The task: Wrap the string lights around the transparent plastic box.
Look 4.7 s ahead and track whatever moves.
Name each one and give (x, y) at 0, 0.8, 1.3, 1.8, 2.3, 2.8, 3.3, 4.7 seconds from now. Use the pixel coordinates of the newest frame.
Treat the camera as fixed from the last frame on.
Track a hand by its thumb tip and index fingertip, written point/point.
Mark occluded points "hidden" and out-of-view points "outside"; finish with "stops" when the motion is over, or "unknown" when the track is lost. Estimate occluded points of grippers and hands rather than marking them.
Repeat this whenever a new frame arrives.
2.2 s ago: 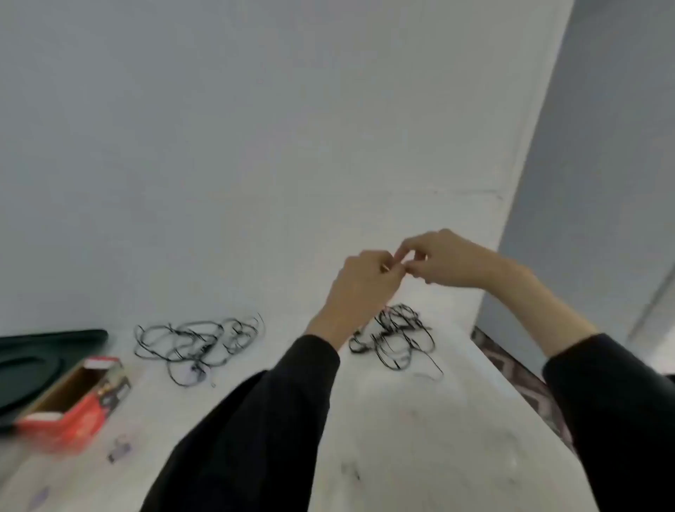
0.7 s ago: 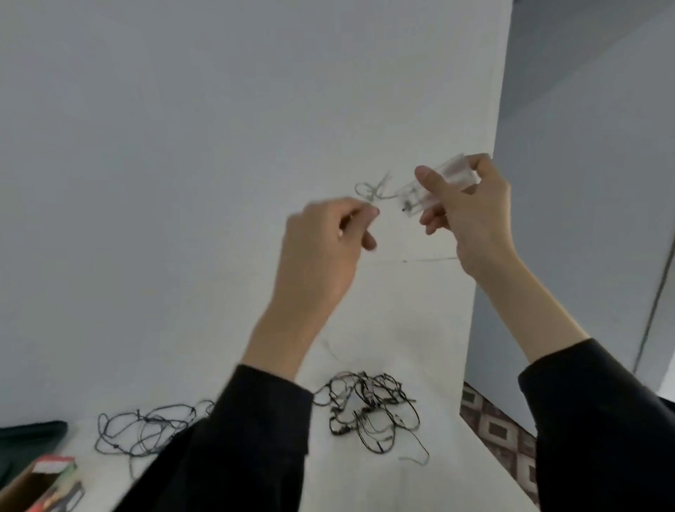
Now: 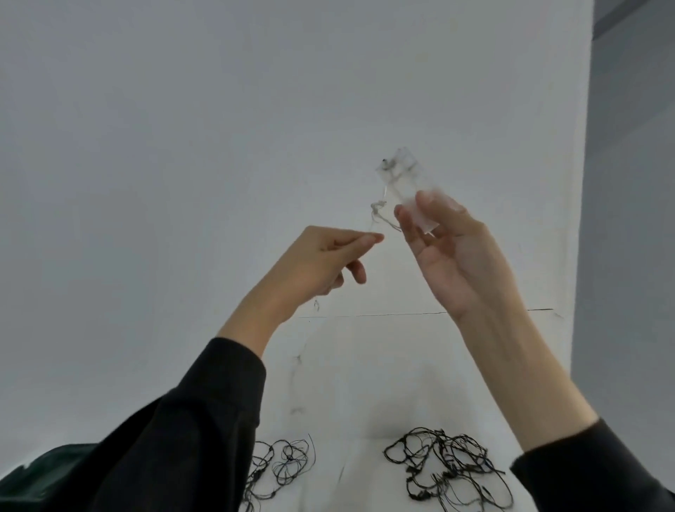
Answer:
clear plastic battery box with string lights: (411, 190) (388, 269) (418, 254) (392, 313) (395, 289) (404, 296) (376, 335) (348, 341)
left hand: (376, 234)/(387, 233) (367, 305)/(382, 302) (364, 318)/(377, 322) (349, 266)/(360, 269) (372, 326)/(391, 319) (366, 333)/(375, 330) (354, 317)/(370, 320) (337, 300)/(342, 296)
right hand: (415, 199)/(425, 193) (394, 288)/(399, 274) (416, 260)/(435, 250) (397, 319)/(394, 300) (404, 299)/(407, 285) (399, 303)/(410, 291) (380, 353)/(376, 324) (353, 348)/(348, 320)

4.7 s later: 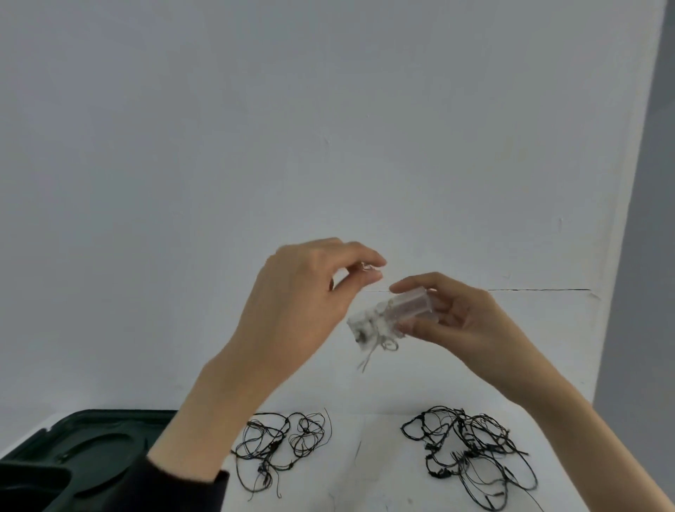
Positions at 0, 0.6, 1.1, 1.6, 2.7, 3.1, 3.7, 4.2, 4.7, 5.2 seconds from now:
clear plastic battery box with string lights: (390, 318) (406, 269) (419, 273) (393, 332) (388, 347) (375, 387) (342, 349) (293, 368) (243, 407) (212, 467)
left hand: (382, 270)/(387, 265) (386, 315)/(401, 298) (409, 333)/(413, 335) (398, 276)/(397, 287) (387, 367)/(388, 384) (381, 368)/(380, 368) (334, 361)/(347, 366) (287, 390)/(297, 393) (250, 397)/(260, 415) (224, 453)/(226, 466)
right hand: (396, 326)/(390, 294) (434, 282)/(417, 253) (423, 285)/(429, 259) (405, 347)/(396, 310) (394, 361)/(397, 335) (386, 399)/(376, 373) (359, 362)/(341, 351) (293, 394)/(306, 375) (252, 431)/(249, 416) (214, 488)/(215, 450)

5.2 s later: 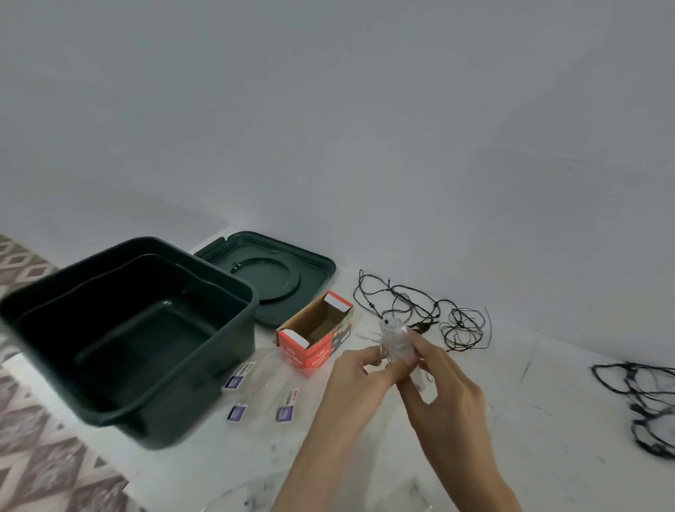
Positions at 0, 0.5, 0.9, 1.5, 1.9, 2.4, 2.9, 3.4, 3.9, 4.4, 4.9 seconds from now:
clear plastic battery box with string lights: (400, 350) (396, 364) (391, 362) (504, 338) (574, 344) (595, 340) (629, 335) (618, 340) (615, 341) (565, 357) (537, 351)
small clear plastic bag with purple label: (253, 373) (253, 373) (272, 365) (441, 349) (504, 344) (525, 326) (547, 307) (549, 327) (569, 336) (556, 361) (554, 350)
left hand: (419, 342)/(424, 361) (270, 357)/(258, 332) (250, 369)/(256, 374) (435, 325)/(421, 305) (505, 308)/(497, 280) (522, 294)/(508, 253) (547, 284)/(528, 234) (551, 290)/(536, 249) (592, 306)/(542, 257) (574, 339)/(547, 293) (555, 302)/(528, 270)
right hand: (397, 371)/(401, 330) (389, 371)/(396, 348) (382, 375)/(388, 347) (529, 349)/(481, 320) (587, 352)/(586, 305) (610, 348)/(614, 302) (613, 332)/(628, 288) (585, 343)/(615, 284) (619, 329)/(593, 303) (621, 356)/(573, 314) (654, 395)/(558, 330)

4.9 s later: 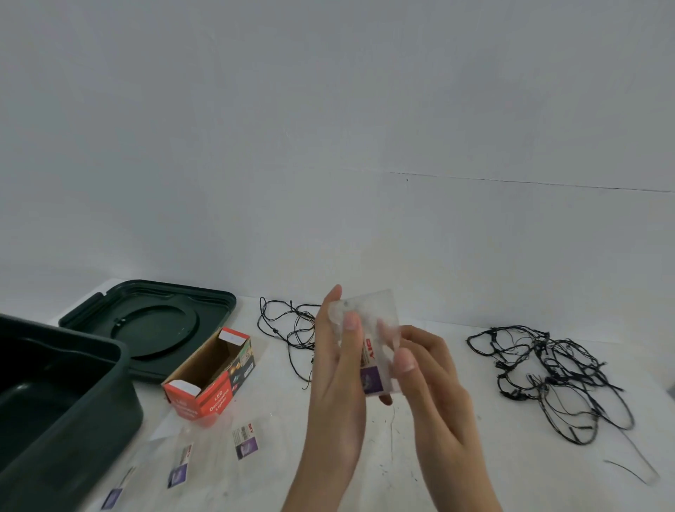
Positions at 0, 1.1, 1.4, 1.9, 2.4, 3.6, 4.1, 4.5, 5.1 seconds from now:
clear plastic battery box with string lights: (361, 346) (351, 346) (357, 346) (352, 337) (366, 337) (349, 376) (331, 378) (331, 387) (322, 410)
small clear plastic bag with purple label: (366, 343) (358, 348) (368, 346) (362, 336) (372, 331) (352, 367) (333, 370) (333, 384) (324, 406)
left hand: (361, 302)/(352, 277) (334, 316)/(338, 279) (352, 322)/(351, 282) (347, 309)/(343, 270) (368, 317)/(349, 292) (348, 408)/(332, 328) (340, 414)/(318, 343) (308, 391)/(283, 327) (303, 404)/(287, 358)
right hand: (409, 363)/(369, 325) (413, 370)/(413, 333) (408, 355)/(402, 338) (403, 360)/(390, 323) (358, 399)/(397, 297) (376, 402)/(363, 345) (359, 400)/(342, 347) (344, 413)/(342, 369) (325, 434)/(327, 375)

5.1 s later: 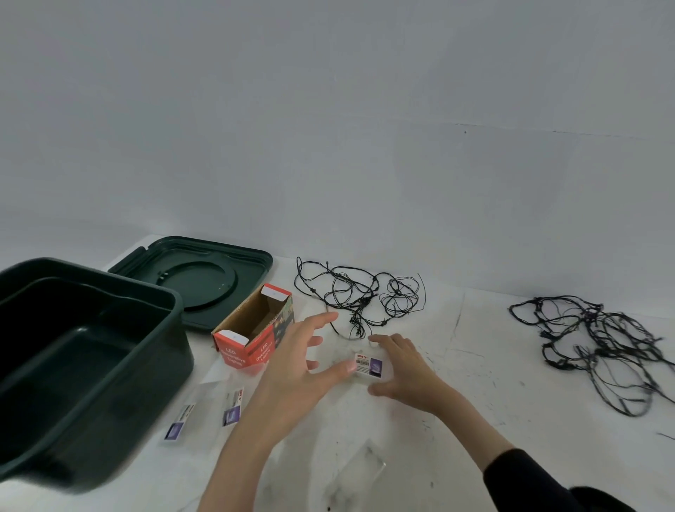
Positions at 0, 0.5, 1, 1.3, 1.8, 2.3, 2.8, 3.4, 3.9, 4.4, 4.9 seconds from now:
left hand: (358, 357)/(343, 311) (469, 413)/(466, 378) outside/(559, 503) outside outside outside outside outside outside outside outside
right hand: (368, 389)/(368, 334) (480, 384)/(472, 355) (526, 493)/(531, 454) (643, 472)/(653, 452) outside outside outside outside outside outside outside

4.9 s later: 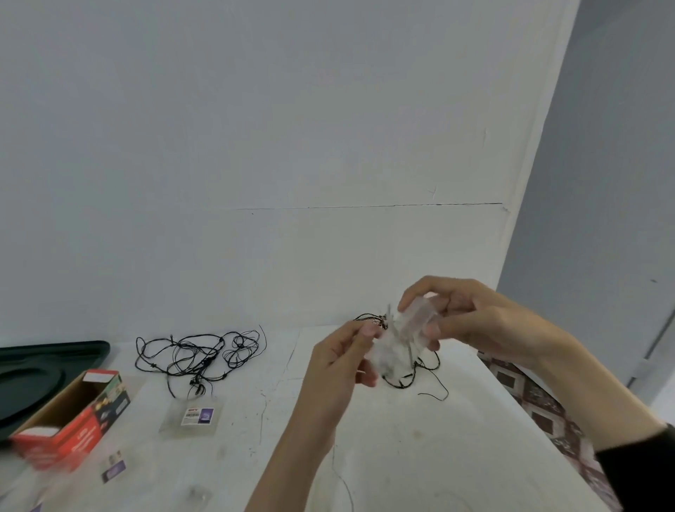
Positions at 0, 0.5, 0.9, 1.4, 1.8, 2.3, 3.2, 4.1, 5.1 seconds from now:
clear plastic battery box with string lights: (404, 338) (382, 286) (397, 343) (382, 237) (383, 72) (331, 110) (395, 3) (304, 154) (391, 183)
left hand: (373, 327)/(394, 340) (399, 341)/(418, 341) (379, 318)/(390, 323) (377, 295)/(390, 289) (362, 160)/(385, 161) (285, 32)/(291, 57) (262, 92)/(278, 102) (252, 124)/(254, 142) (269, 154)/(279, 179)
right hand: (425, 339)/(400, 320) (392, 297)/(392, 271) (407, 340)/(374, 324) (400, 248)/(392, 226) (390, 86)/(396, 49) (354, 113)/(332, 84) (391, 24)/(425, 17) (333, 184)/(320, 140) (392, 191)/(403, 180)

